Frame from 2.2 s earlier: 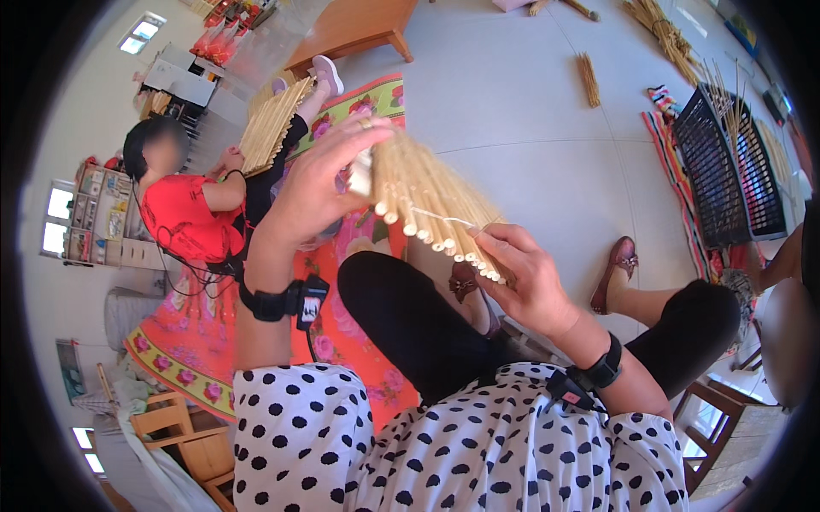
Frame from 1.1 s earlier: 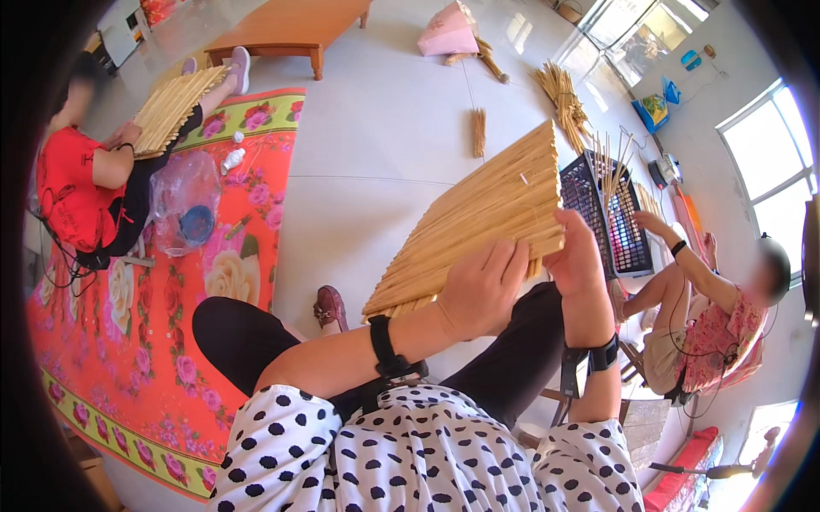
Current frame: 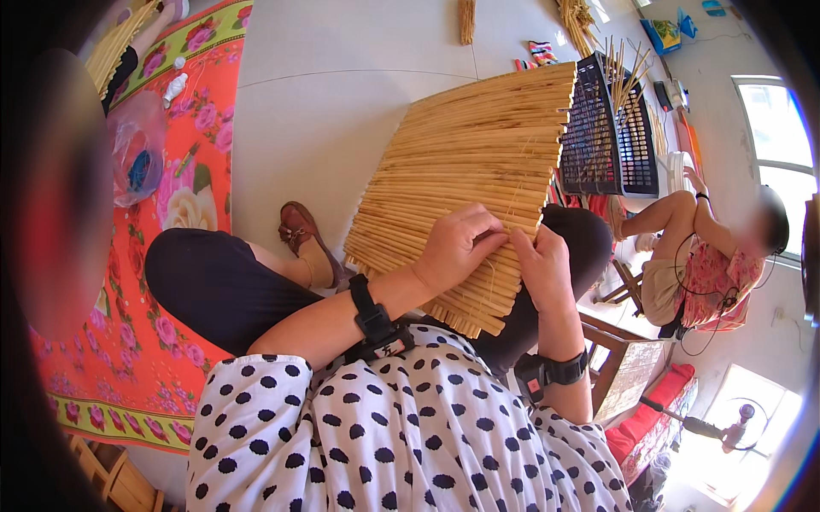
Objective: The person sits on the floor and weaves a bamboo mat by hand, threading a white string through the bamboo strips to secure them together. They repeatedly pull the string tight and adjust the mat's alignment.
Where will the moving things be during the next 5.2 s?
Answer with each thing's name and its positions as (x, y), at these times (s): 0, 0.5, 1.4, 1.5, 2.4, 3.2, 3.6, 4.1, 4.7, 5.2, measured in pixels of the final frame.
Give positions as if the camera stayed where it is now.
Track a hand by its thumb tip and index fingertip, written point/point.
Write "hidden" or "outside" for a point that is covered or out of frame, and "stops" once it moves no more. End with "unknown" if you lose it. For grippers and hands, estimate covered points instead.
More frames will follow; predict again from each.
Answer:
woven bamboo mat: (464, 189) (444, 187) (429, 174) (444, 188) (454, 195) (447, 145) (454, 157) (444, 160) (442, 170) (441, 156)
white string with needle: (505, 234) (479, 231) (458, 245) (409, 235) (421, 215) (476, 222) (413, 200) (460, 203) (350, 146) (460, 218)
left hand: (502, 239)/(499, 231) (457, 230)/(456, 228) (407, 193)/(405, 222) (305, 158)/(326, 191) (319, 139)/(339, 164) (454, 235)/(435, 228) (338, 193)/(319, 188) (424, 200)/(427, 180) (282, 124)/(274, 125) (442, 213)/(445, 185)
right hand: (514, 229)/(515, 234) (498, 221)/(508, 229) (499, 203)/(512, 215) (515, 205)/(526, 217) (523, 213)/(532, 225) (479, 223)/(495, 228) (512, 224)/(523, 228) (508, 210)/(515, 205) (506, 216)/(514, 234) (474, 227)/(480, 221)

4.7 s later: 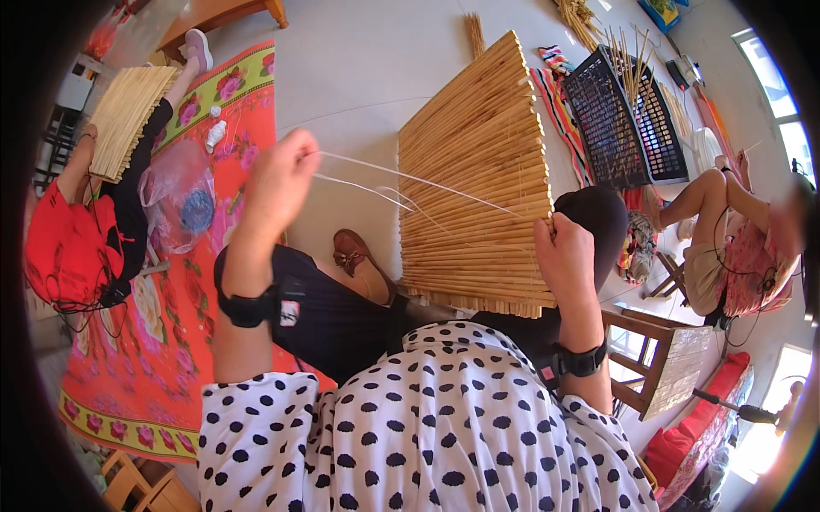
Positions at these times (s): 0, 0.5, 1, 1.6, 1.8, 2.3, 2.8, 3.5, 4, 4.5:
woven bamboo mat: (474, 186) (470, 173) (442, 174) (452, 161) (452, 163) (450, 162) (437, 170) (407, 176) (414, 164) (396, 171)
white string with needle: (391, 174) (496, 227) (417, 219) (389, 221) (328, 219) (352, 218) (379, 217) hidden hidden hidden
left hand: (329, 161)/(322, 162) (479, 223)/(479, 198) (389, 206)/(389, 227) (362, 181)/(355, 197) (284, 165)/(278, 174) (399, 252)/(408, 230) (360, 196)/(365, 227) (329, 180)/(352, 187) (350, 177)/(354, 204) (336, 196)/(338, 220)
right hand: (536, 219)/(547, 235) (507, 231)/(513, 226) (462, 255)/(458, 237) (451, 295)/(432, 267) (452, 296)/(439, 268) (451, 302)/(431, 259) (475, 277)/(469, 236) (405, 223)/(371, 195) (411, 233)/(383, 217) (414, 266)/(392, 212)

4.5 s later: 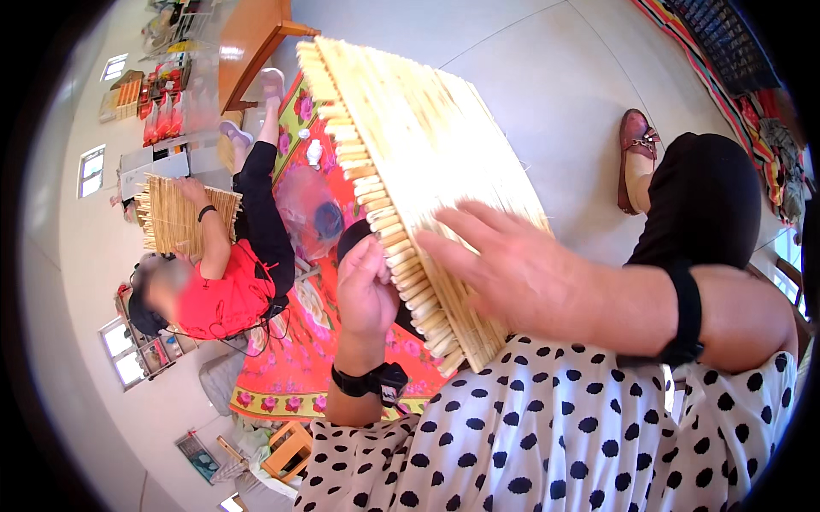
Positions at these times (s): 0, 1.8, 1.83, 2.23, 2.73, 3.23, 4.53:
woven bamboo mat: (425, 186) (551, 140) (553, 139) (555, 143) (544, 144) (539, 149) outside
white string with needle: hidden (613, 200) (614, 199) (618, 200) (570, 196) (561, 226) (555, 117)
left hand: (371, 239)/(383, 259) (581, 140)/(584, 179) (582, 141)/(585, 179) (610, 161)/(609, 202) (550, 168)/(546, 201) (552, 170)/(543, 222) (423, 211)/(419, 205)
right hand: (468, 291)/(426, 242) (633, 180)/(665, 195) (637, 180)/(667, 195) (645, 185)/(674, 205) (634, 178)/(665, 198) (622, 176)/(655, 188) unknown

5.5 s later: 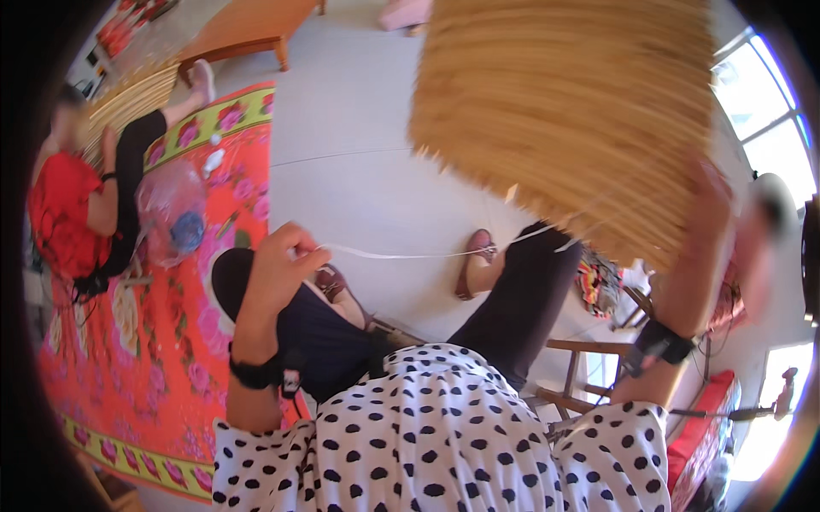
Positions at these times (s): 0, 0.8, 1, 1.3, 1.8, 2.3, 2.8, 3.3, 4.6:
woven bamboo mat: (570, 109) (449, 196) (450, 199) (448, 206) (434, 200) (428, 206) (432, 217) stops
white string with needle: (429, 256) (486, 246) (494, 251) (478, 252) (405, 217) (452, 242) (473, 244) stops
left hand: (322, 249)/(310, 254) (470, 223)/(472, 214) (478, 242)/(480, 235) (428, 250)/(424, 249) (354, 204)/(360, 210) (429, 255)/(427, 258) (457, 259)/(458, 254) (459, 261)/(461, 258) (452, 263)/(453, 262)
right hand: (673, 173)/(668, 172) (530, 223)/(547, 246) (534, 230)/(539, 242) (519, 231)/(536, 254) (504, 214)/(525, 235) (489, 225)/(507, 239) (500, 232)/(521, 247) (499, 236)/(520, 250) (493, 238)/(516, 252)

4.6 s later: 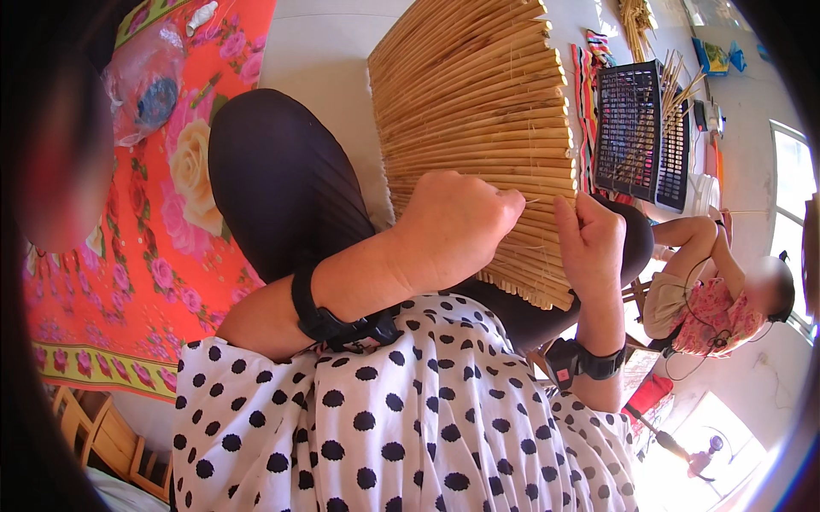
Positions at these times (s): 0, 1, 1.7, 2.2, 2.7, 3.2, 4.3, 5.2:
woven bamboo mat: (477, 134) (462, 127) (458, 130) (450, 125) (455, 139) (493, 111) (503, 130) (502, 129)
white string with needle: (536, 200) hidden hidden hidden hidden (485, 206) (517, 212) (545, 200)
left hand: (497, 214)/(497, 214) (389, 231)/(395, 228) (380, 243)/(385, 244) (384, 243)/(397, 240) (390, 245)/(405, 234) (480, 208)/(471, 206) (454, 216)/(453, 208) (508, 206)/(523, 199)
right hand: (556, 198)/(575, 227) (475, 283)/(481, 240) (470, 294)/(479, 245) (464, 300)/(476, 244) (480, 300)/(480, 250) (513, 262)/(523, 218) (567, 190)/(579, 219) (553, 208)/(568, 221)

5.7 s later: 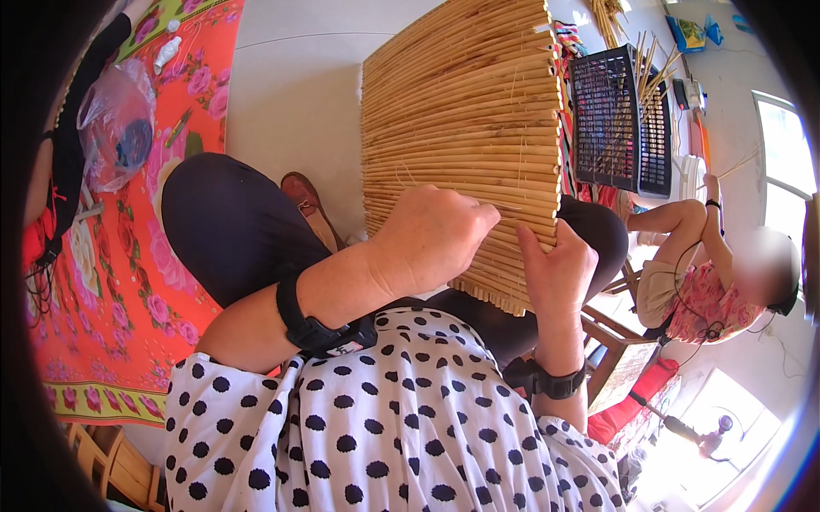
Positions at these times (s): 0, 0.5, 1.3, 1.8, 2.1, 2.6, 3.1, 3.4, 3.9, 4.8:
woven bamboo mat: (464, 147) (462, 149) (428, 138) (408, 125) (410, 128) (412, 130) (414, 133) (418, 137) (412, 134) (403, 160)
white string with needle: (510, 219) (507, 217) (400, 227) (338, 225) hidden hidden hidden hidden hidden (381, 253)
left hand: (472, 229)/(486, 218) (472, 231)/(486, 218) (371, 233)/(388, 219) (325, 242)/(336, 241) (323, 247)/(334, 244) (326, 238)/(338, 242) (336, 236)/(348, 226) (315, 232)/(336, 211) (317, 234)/(340, 207) (404, 110)/(433, 110)
right hand: (519, 223)/(538, 236) (516, 224)/(537, 239) (459, 268)/(452, 225) (418, 281)/(422, 247) (419, 285)/(421, 253) (413, 284)/(418, 249) (413, 288)/(414, 260) (418, 296)/(417, 244) (404, 303)/(408, 243) (431, 311)/(422, 250)

